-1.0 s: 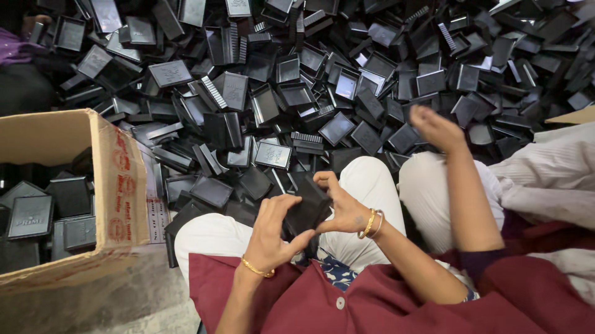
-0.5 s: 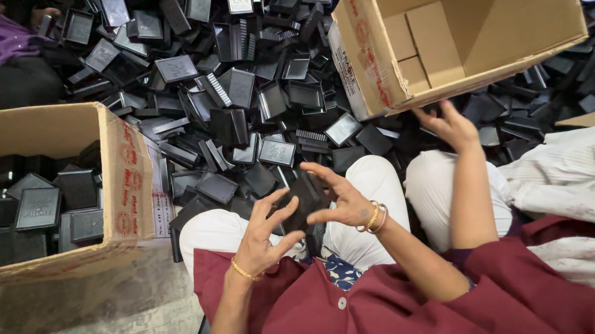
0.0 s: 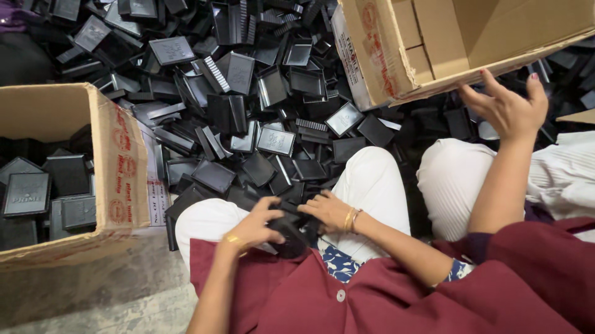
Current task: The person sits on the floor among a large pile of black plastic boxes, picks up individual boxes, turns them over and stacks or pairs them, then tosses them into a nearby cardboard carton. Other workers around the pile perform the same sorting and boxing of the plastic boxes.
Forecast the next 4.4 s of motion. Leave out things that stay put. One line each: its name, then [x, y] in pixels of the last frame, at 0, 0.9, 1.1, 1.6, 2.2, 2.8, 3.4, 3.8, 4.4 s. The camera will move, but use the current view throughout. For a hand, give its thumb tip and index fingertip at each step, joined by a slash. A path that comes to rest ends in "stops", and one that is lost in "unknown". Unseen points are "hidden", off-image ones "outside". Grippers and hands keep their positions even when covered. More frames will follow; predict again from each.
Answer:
black plastic box: [289, 236] [457, 51] [443, 62] [443, 62] [443, 62] [443, 62] [443, 62] [443, 62] hidden
black plastic box: hidden [439, 13] [409, 38] [445, 31] stops
black plastic box: hidden hidden hidden [300, 173] [292, 199] [317, 156] [405, 23] stops
left hand: [279, 241]/[281, 216] [322, 59]/[332, 42] [282, 143]/[292, 121] [300, 194]/[292, 157] [295, 217]/[283, 186] [292, 197]/[285, 175] [287, 173]/[286, 156] [284, 203]/[281, 178] [293, 181]/[283, 170]
right hand: [321, 230]/[298, 207] [321, 175]/[313, 159] [303, 189]/[290, 165] [307, 184]/[303, 151] [309, 208]/[299, 164] [350, 144]/[341, 129] [305, 139]/[306, 122] [312, 163]/[314, 151] [317, 187]/[319, 154]

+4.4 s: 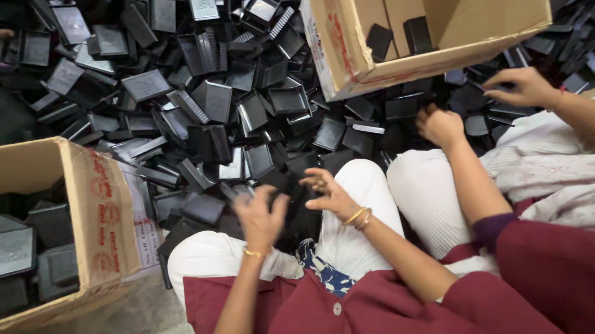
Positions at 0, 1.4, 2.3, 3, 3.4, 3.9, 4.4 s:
black plastic box: [296, 188] [331, 114] [400, 16] [400, 16] hidden hidden hidden
black plastic box: hidden hidden [284, 191] [359, 28] [399, 17] stops
black plastic box: hidden hidden hidden hidden hidden [317, 144] [285, 185]
left hand: [285, 201]/[273, 192] [269, 198]/[255, 176] [288, 212]/[266, 171] [268, 179]/[263, 163] [291, 191]/[305, 181] [296, 209]/[293, 196] [287, 186]/[278, 170]
right hand: [310, 205]/[309, 171] [352, 121]/[357, 113] [293, 200]/[287, 154] [368, 74]/[381, 56] [328, 150]/[299, 135] [308, 162]/[310, 127] [304, 195]/[292, 169]

